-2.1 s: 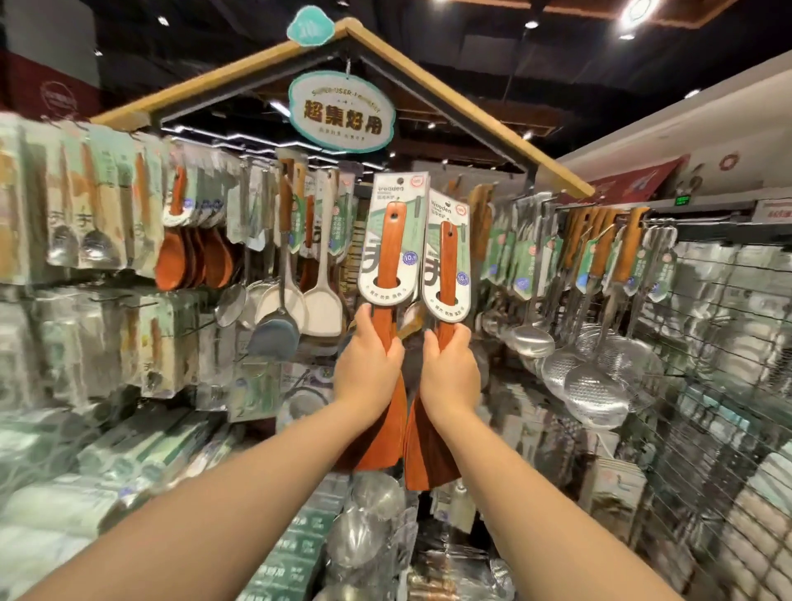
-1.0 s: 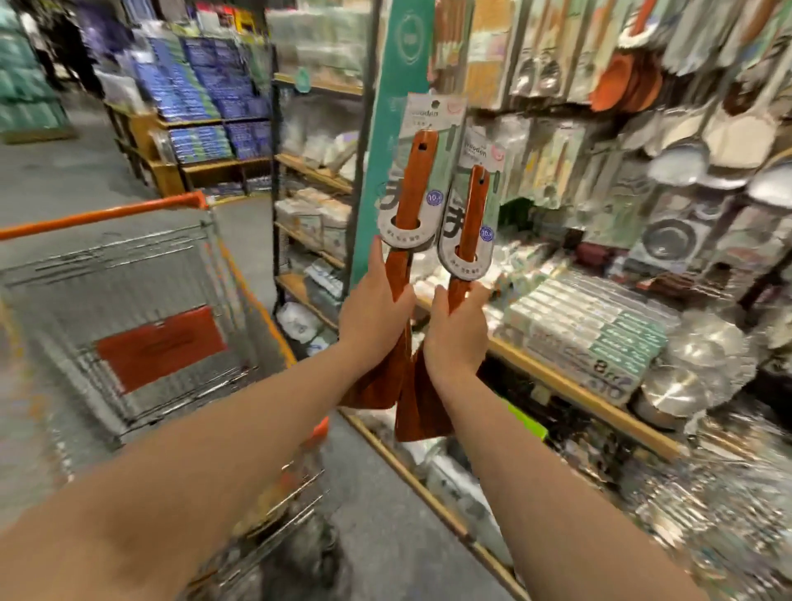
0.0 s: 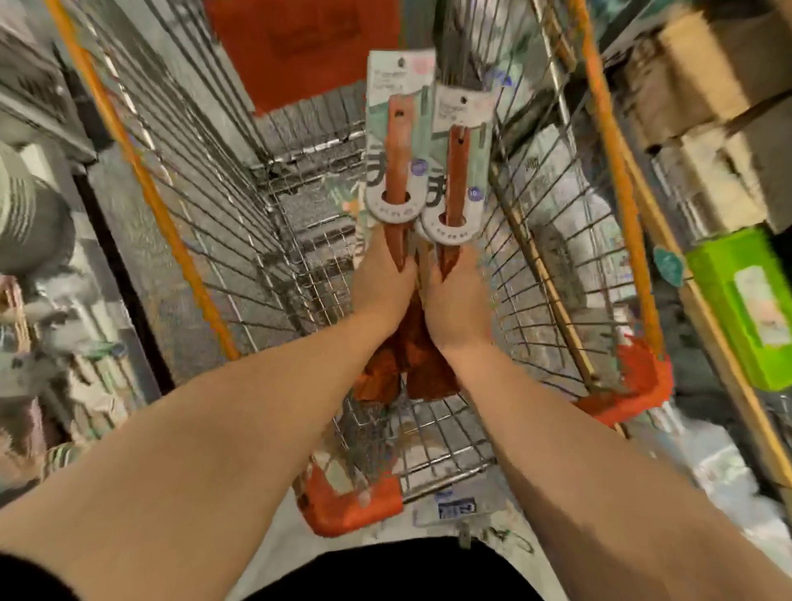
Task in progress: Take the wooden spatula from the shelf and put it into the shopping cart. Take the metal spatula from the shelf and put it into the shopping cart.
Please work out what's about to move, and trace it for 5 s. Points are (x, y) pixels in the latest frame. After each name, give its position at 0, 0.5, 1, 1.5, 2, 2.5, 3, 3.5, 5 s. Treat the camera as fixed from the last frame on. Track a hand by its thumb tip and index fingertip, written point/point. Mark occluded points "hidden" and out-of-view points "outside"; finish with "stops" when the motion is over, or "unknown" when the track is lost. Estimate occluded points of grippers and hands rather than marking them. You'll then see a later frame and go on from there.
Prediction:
reddish wooden spatulas with card labels: (396, 233) (357, 281) (348, 272) (341, 253) stops
reddish wooden spatulas with card labels: (450, 248) (393, 290) (397, 282) (395, 366) stops
left hand: (410, 252)/(389, 231) (373, 293)/(359, 287) (369, 287)/(328, 267) (435, 233)/(434, 203) outside unknown
right hand: (432, 252)/(456, 237) (380, 300)/(388, 293) (394, 300)/(405, 291) (467, 258)/(474, 247) outside unknown

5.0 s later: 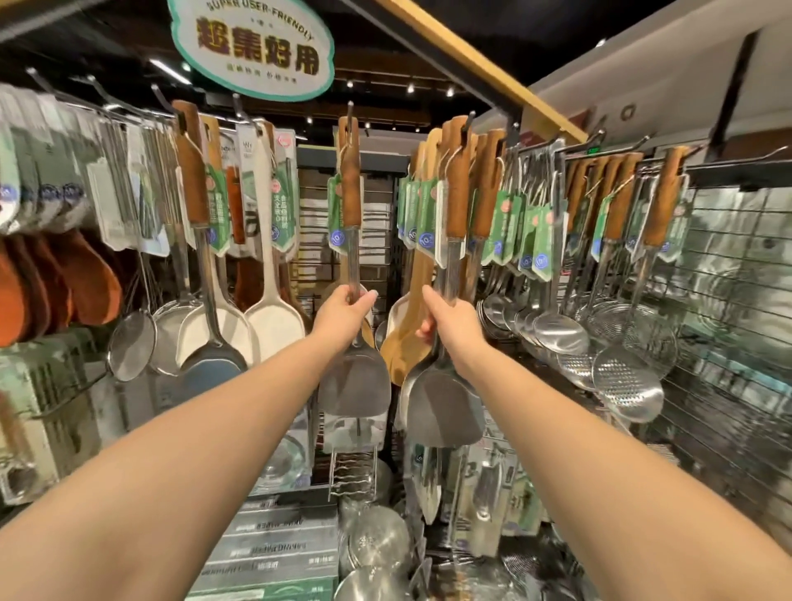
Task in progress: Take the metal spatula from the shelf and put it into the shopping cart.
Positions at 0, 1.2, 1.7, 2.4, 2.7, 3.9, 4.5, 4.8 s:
metal spatula with wooden handle: (353, 275) (377, 251) outside hidden hidden hidden hidden hidden
pair of metal spatulas with wooden handles: (450, 283) (519, 299) hidden hidden hidden hidden hidden hidden
left hand: (371, 289)/(368, 296) (386, 285)/(402, 320) outside unknown
right hand: (423, 287)/(419, 316) (471, 290)/(465, 337) outside unknown

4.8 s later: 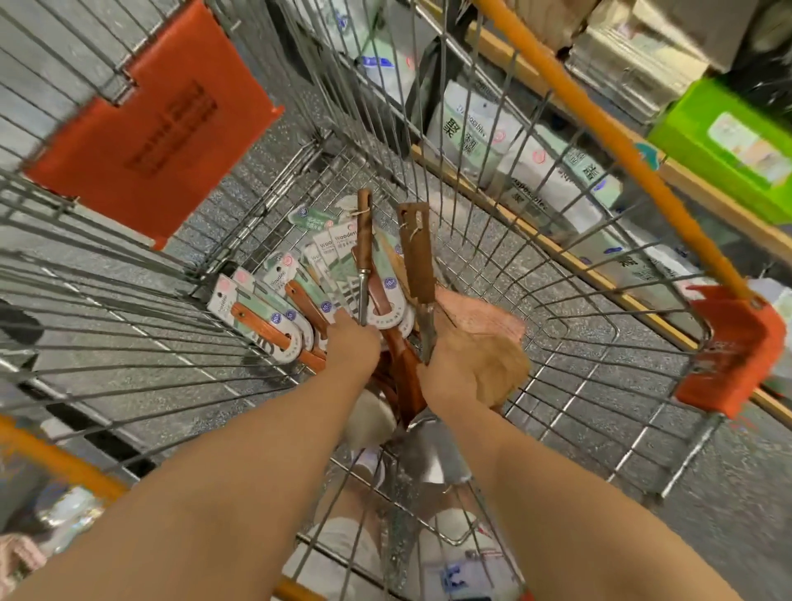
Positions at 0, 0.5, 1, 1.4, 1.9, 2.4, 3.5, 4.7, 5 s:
metal spatula with wooden handle: (364, 316) (360, 317) (400, 362) stops
pair of metal spatulas with wooden handles: (427, 337) (432, 347) (450, 333) stops
left hand: (368, 324)/(349, 317) (371, 316)/(340, 284) (626, 224)/(590, 150) unknown
right hand: (424, 360)/(435, 339) (445, 356)/(450, 337) (694, 283)/(687, 237) unknown

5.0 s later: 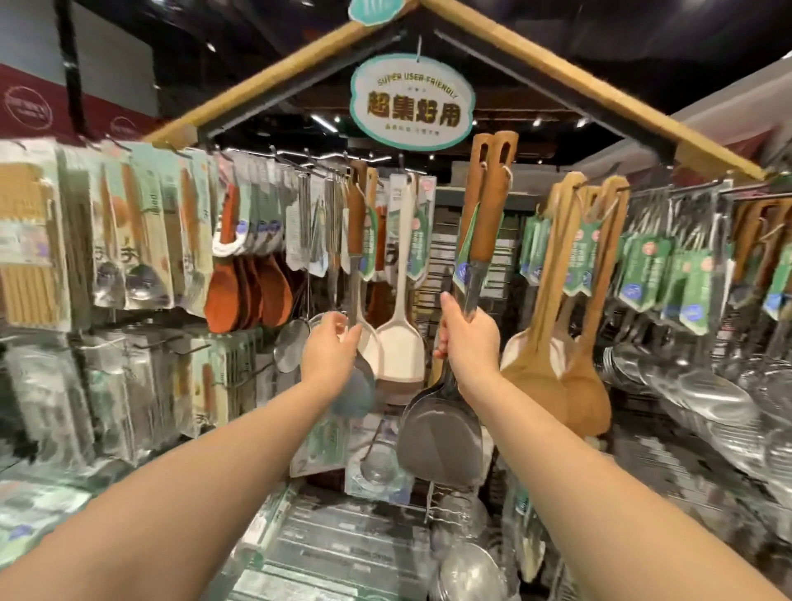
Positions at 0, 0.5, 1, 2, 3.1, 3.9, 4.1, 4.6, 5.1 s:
pair of metal spatulas with wooden handles: (468, 304) (446, 312) (428, 307) outside hidden hidden hidden hidden hidden
metal spatula with wooden handle: (355, 288) (355, 291) (346, 288) (190, 530) hidden hidden hidden hidden hidden
left hand: (355, 322)/(344, 318) (370, 301)/(352, 296) (356, 291)/(352, 315) (266, 476)/(241, 559) unknown
right hand: (444, 294)/(443, 325) (434, 303)/(428, 330) (420, 297)/(414, 321) (399, 439)/(392, 507) unknown

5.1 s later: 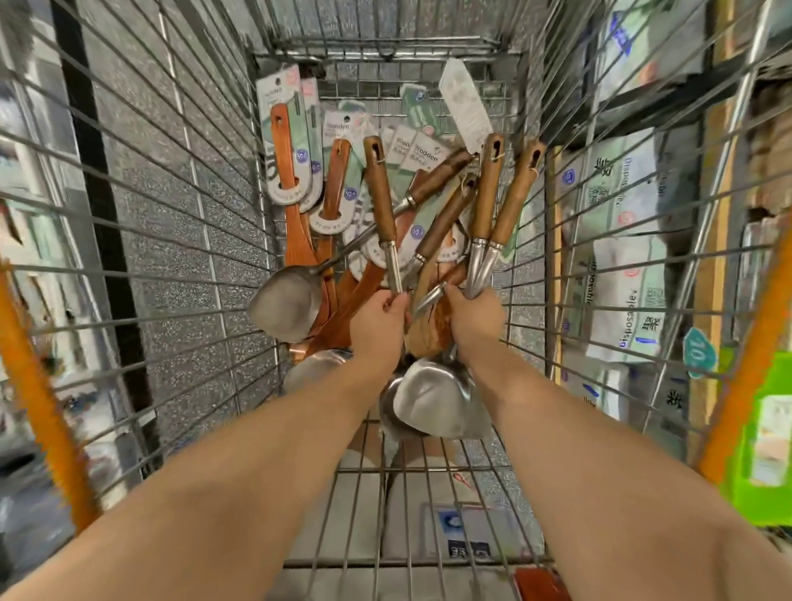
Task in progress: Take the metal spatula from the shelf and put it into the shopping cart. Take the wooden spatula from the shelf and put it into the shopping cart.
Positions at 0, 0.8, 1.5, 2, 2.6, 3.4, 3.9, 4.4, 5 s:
pair of metal spatulas with wooden handles: (471, 285) (489, 274) outside hidden hidden hidden hidden hidden hidden
metal spatula with wooden handle: (395, 283) (403, 291) outside hidden hidden hidden hidden hidden hidden
left hand: (402, 292)/(408, 312) (429, 278)/(426, 266) unknown
right hand: (451, 281)/(463, 295) (472, 296)/(474, 289) unknown

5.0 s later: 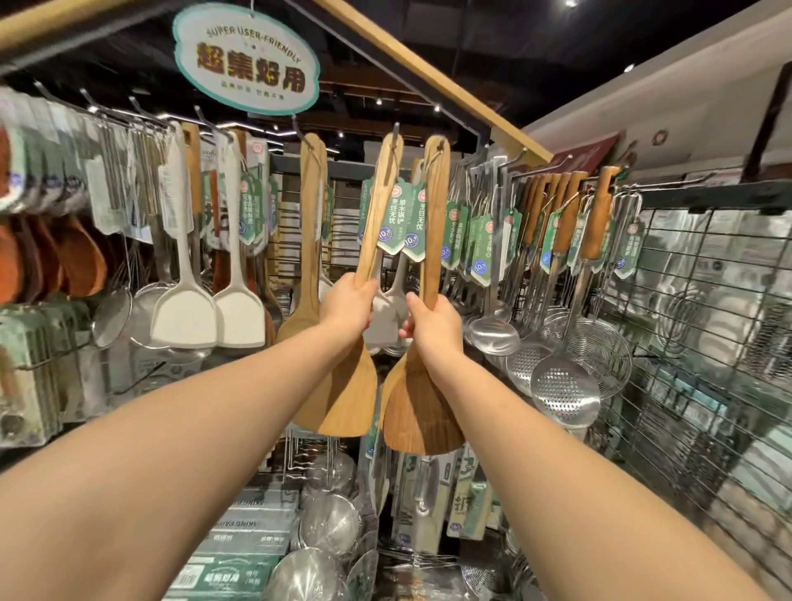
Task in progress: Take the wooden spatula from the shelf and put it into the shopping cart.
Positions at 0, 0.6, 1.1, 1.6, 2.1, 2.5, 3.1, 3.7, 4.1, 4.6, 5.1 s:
dark brown wooden spatula: (429, 295) (440, 297) (439, 298) (435, 303) (431, 289) (433, 288) (450, 272) (225, 357) hidden hidden hidden
light bamboo spatula: (364, 283) (378, 285) (380, 280) (379, 282) (379, 282) (379, 282) (379, 282) (379, 282) (379, 282) hidden hidden
left hand: (373, 276)/(373, 290) (384, 298)/(387, 306) (389, 290)/(387, 299) (381, 221)/(372, 209) (435, 166)/(427, 147) (446, 139)/(435, 136) (494, 95)/(490, 108) (271, 230)/(228, 167) unknown
right hand: (412, 292)/(410, 304) (421, 291)/(421, 307) (420, 290)/(419, 312) (421, 290)/(419, 309) (419, 303)/(412, 300) (418, 303)/(412, 301) (428, 293)/(427, 295) (206, 406)/(212, 394) unknown

